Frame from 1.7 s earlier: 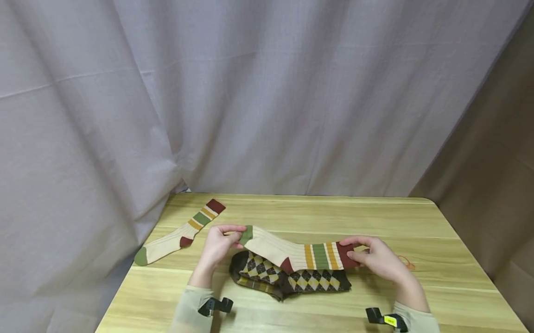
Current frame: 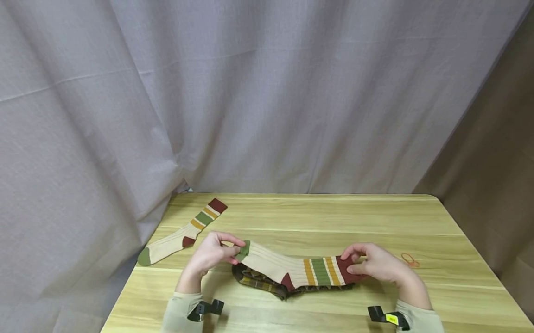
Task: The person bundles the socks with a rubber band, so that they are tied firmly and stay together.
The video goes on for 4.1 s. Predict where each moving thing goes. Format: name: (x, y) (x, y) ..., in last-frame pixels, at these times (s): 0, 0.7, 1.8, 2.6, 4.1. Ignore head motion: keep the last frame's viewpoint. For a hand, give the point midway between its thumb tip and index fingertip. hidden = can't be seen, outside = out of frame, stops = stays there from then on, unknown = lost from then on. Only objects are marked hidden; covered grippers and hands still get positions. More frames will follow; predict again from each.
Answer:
left hand: (252, 247) (250, 251) (249, 258) (250, 258) (249, 253)

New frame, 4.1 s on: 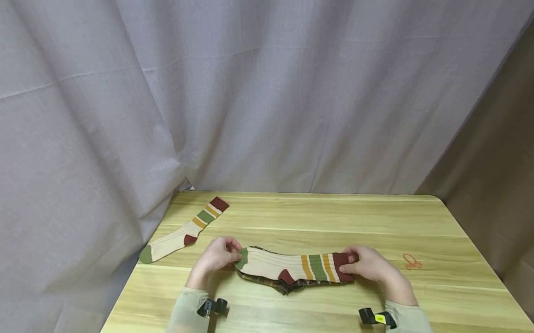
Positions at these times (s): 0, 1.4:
left hand: (250, 252) (209, 221)
right hand: (349, 259) (350, 235)

